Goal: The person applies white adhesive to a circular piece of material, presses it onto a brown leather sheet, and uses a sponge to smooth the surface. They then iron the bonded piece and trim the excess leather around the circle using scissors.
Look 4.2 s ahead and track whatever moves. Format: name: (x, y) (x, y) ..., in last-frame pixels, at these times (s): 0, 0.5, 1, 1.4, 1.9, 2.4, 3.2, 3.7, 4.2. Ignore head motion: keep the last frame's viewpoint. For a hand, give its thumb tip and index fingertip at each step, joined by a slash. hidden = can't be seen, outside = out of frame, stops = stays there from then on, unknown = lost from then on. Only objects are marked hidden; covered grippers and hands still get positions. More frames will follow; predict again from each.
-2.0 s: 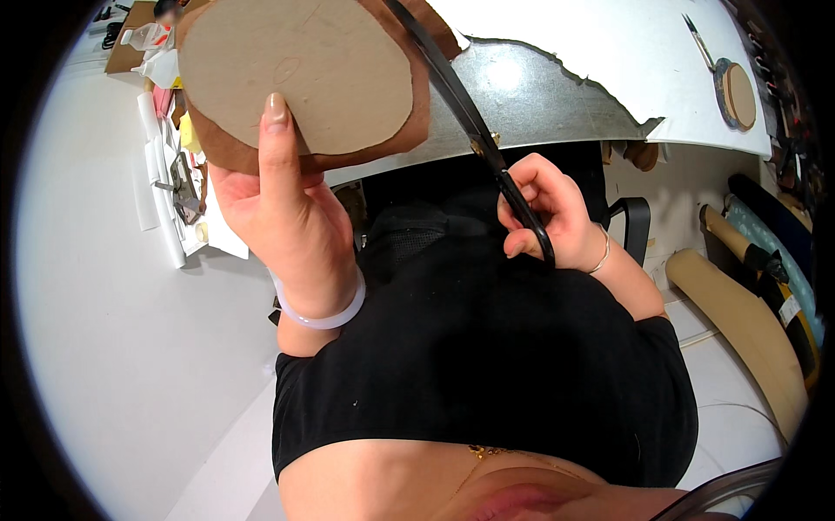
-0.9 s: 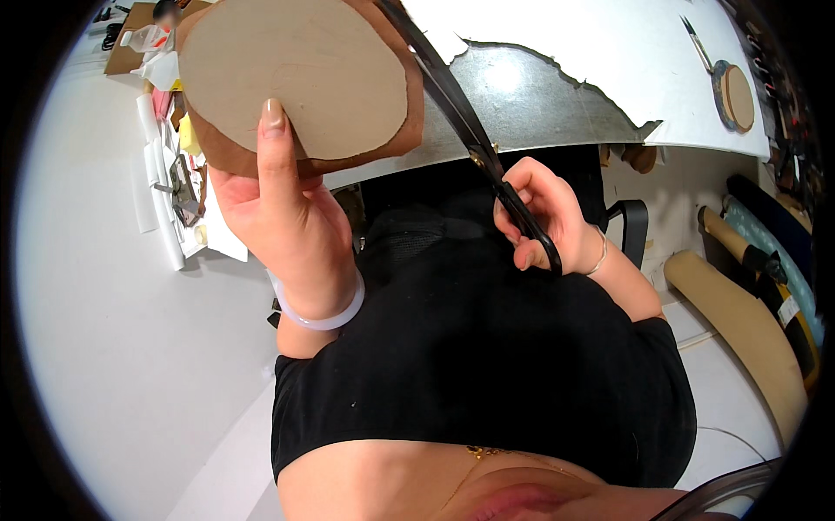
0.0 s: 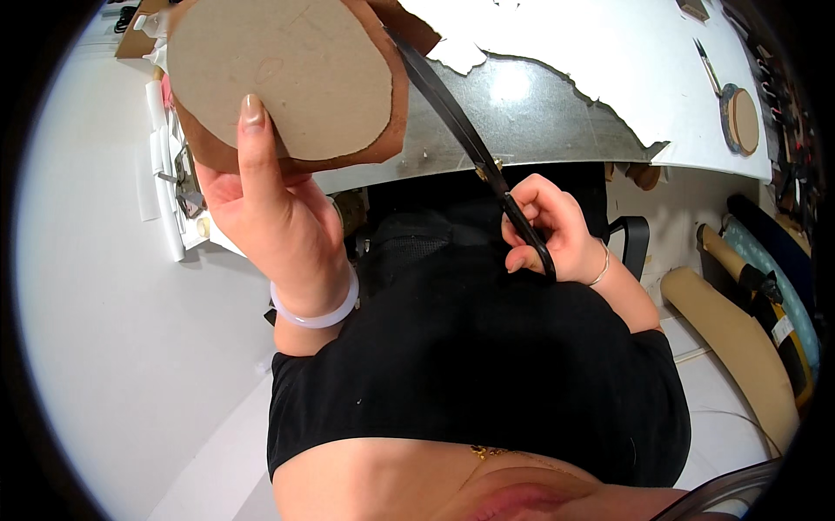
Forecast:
brown leather piece with beige oval backing: (284, 77) (293, 69) (329, 65) (367, 72) (370, 72) (359, 72) (327, 80) (332, 94) (333, 94)
large black scissors: (489, 169) (490, 164) (495, 164) (506, 153) (507, 152) (505, 153) (497, 161) stops
left hand: (222, 147)/(220, 54) (228, 136)/(234, 34) (291, 88)/(259, 53) (330, 100)/(294, 63) (333, 98)/(294, 60) (325, 100)/(285, 61) (291, 106)/(238, 59) (292, 121)/(249, 71) (296, 119)/(254, 73)
right hand: (499, 275)/(513, 218) (496, 263)/(513, 214) (535, 279)/(515, 216) (532, 275)/(522, 207) (520, 269)/(524, 206) (509, 265)/(523, 207) (500, 260)/(519, 213) (530, 287)/(524, 219) (514, 276)/(524, 215)

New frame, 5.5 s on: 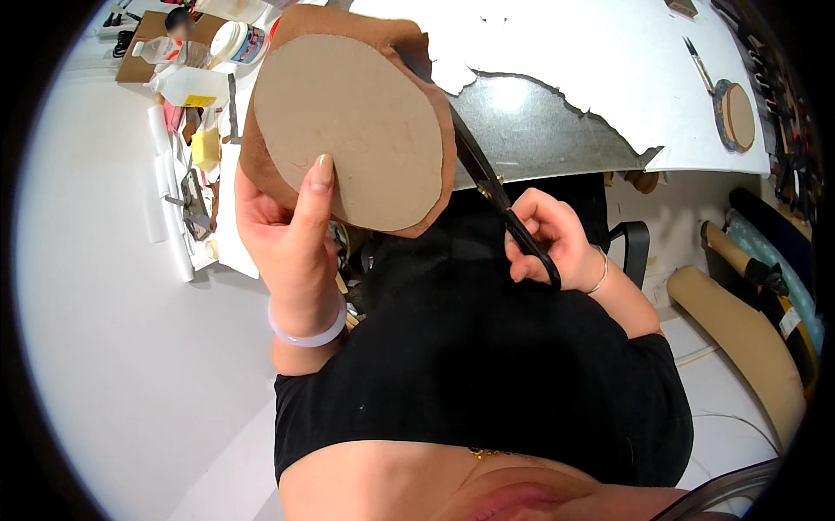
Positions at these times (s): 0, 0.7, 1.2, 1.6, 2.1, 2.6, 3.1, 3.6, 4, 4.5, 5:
brown leather piece with beige oval backing: (348, 126) (386, 142) (386, 144) (389, 147) (382, 145) (364, 147) (344, 152) (370, 130) (359, 121) stops
large black scissors: (491, 185) (508, 187) (507, 186) (505, 186) (505, 183) (500, 184) (496, 185) (487, 161) stops
left hand: (317, 158)/(272, 106) (356, 176)/(309, 113) (356, 181)/(309, 117) (358, 184)/(312, 116) (352, 182)/(308, 113) (332, 186)/(285, 116) (306, 187)/(269, 120) (322, 154)/(335, 116) (330, 150)/(315, 123) (325, 156)/(301, 127) unknown
right hand: (507, 285)/(517, 235) (540, 301)/(525, 233) (538, 302)/(526, 231) (531, 299)/(525, 232) (517, 293)/(526, 233) (508, 288)/(527, 235) (504, 285)/(524, 237) (512, 244)/(522, 220) (522, 245)/(521, 216) (517, 257)/(517, 221) (515, 253)/(520, 217)

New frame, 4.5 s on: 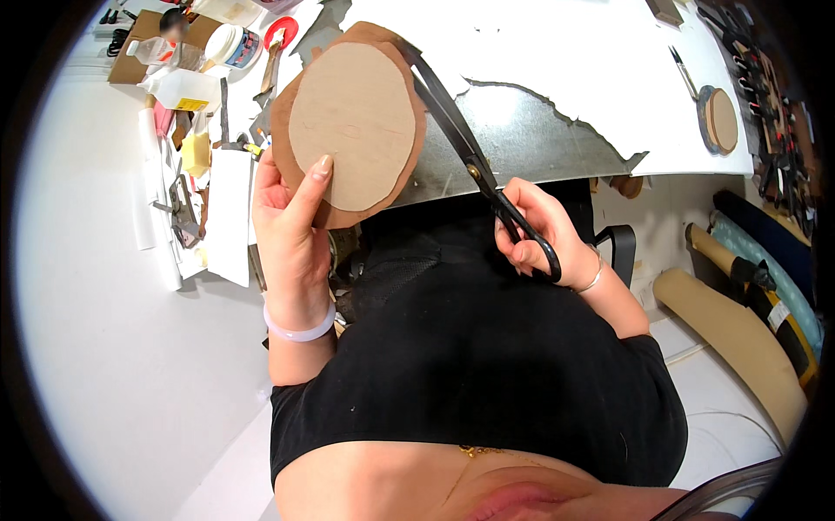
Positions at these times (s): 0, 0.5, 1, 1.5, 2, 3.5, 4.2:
brown leather piece with beige oval backing: (351, 126) (356, 130) (360, 133) (351, 135) (369, 143) (348, 146) (350, 118)
right hand: (512, 260)/(509, 226) (511, 257)/(512, 222) (500, 255)/(511, 224) (542, 260)/(515, 229) (526, 260)/(518, 223) (504, 261)/(527, 225) (497, 231)/(518, 216)

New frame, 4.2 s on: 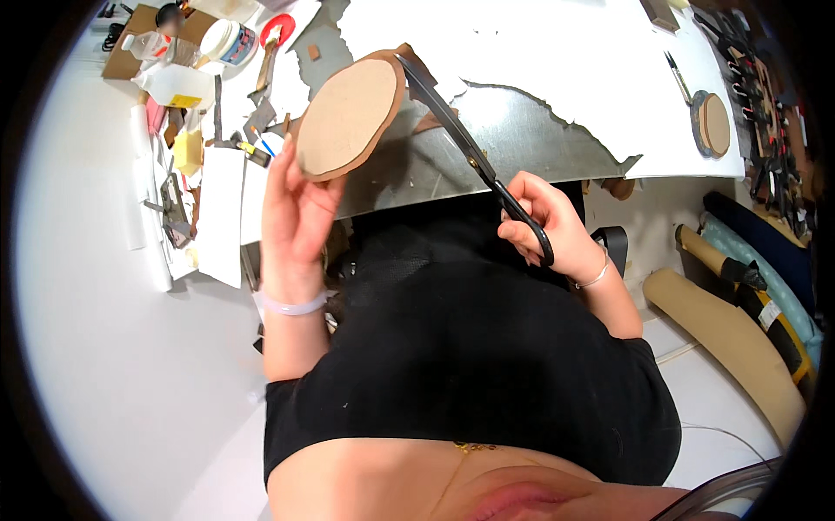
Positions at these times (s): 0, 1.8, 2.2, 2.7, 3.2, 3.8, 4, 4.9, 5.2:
brown leather piece with beige oval backing: (348, 116) (360, 77) (360, 78) (356, 79) (340, 83) (319, 90) (316, 89) (298, 90) (294, 90)
large black scissors: (476, 160) (479, 143) (482, 145) (483, 150) (484, 157) (479, 166) (479, 167) (478, 173) (480, 174)
left hand: (282, 146)/(308, 123) (347, 127)/(366, 95) (349, 129)/(367, 94) (345, 128)/(358, 96) (328, 131)/(334, 101) (304, 138)/(304, 102) (302, 136)/(301, 103) (276, 140)/(283, 108) (269, 143)/(277, 111)
right hand: (494, 231)/(515, 216) (491, 244)/(496, 210) (490, 246)/(499, 211) (488, 249)/(503, 214) (491, 257)/(508, 217) (487, 264)/(510, 224) (489, 265)/(510, 224) (488, 269)/(511, 227) (489, 271)/(515, 229)

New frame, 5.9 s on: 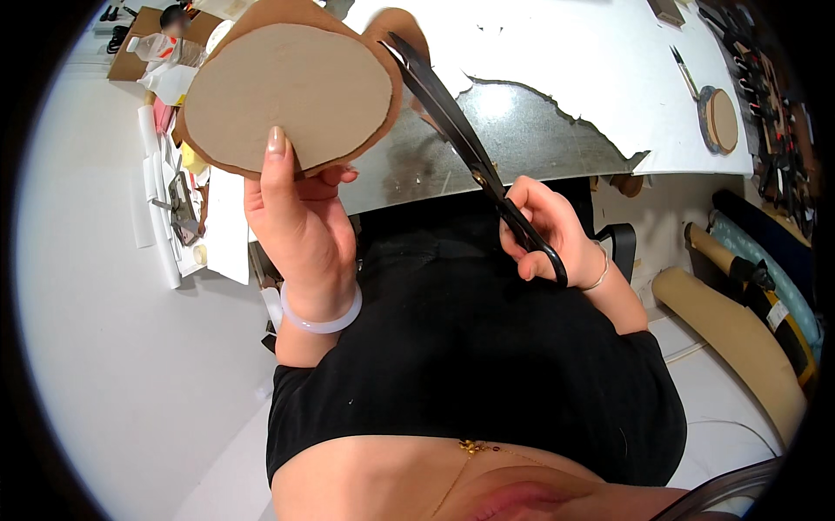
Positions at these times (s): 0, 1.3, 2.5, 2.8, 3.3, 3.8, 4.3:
brown leather piece with beige oval backing: (290, 94) (329, 95) (323, 98) (315, 100) (303, 105) (320, 106) (330, 103)
left hand: (262, 142)/(281, 119) (303, 146)/(320, 118) (289, 147)/(310, 124) (282, 152)/(301, 128) (273, 156)/(289, 135) (292, 155)/(307, 134) (301, 151)/(321, 137)
right hand: (522, 286)/(516, 226) (519, 282)/(515, 221) (502, 277)/(518, 223) (499, 278)/(520, 225) (505, 286)/(518, 228) (516, 292)/(518, 226) (507, 282)/(520, 225)

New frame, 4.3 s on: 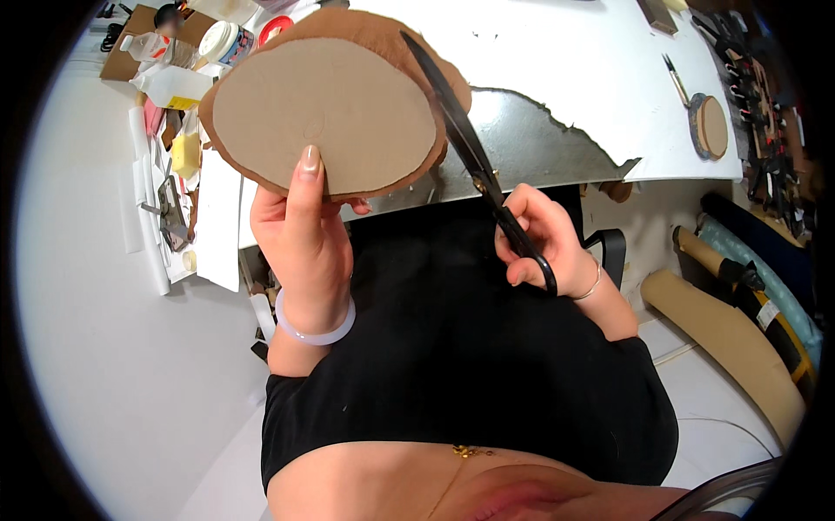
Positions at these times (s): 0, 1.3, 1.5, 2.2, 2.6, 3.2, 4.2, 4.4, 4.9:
brown leather piece with beige oval backing: (327, 109) (294, 126) (291, 128) (319, 126) (348, 135) (355, 134) (341, 135) (337, 135) (325, 135)
left hand: (298, 157)/(318, 144) (268, 171)/(285, 159) (262, 168)/(279, 153) (289, 178)/(303, 145) (324, 177)/(338, 162) (330, 179)/(344, 158) (314, 177)/(322, 164) (300, 181)/(306, 151) (282, 182)/(284, 142)
right hand: (503, 290)/(514, 233) (491, 288)/(513, 240) (491, 289)/(512, 241) (508, 298)/(514, 239) (524, 303)/(518, 237) (526, 301)/(519, 235) (503, 291)/(518, 237) stops

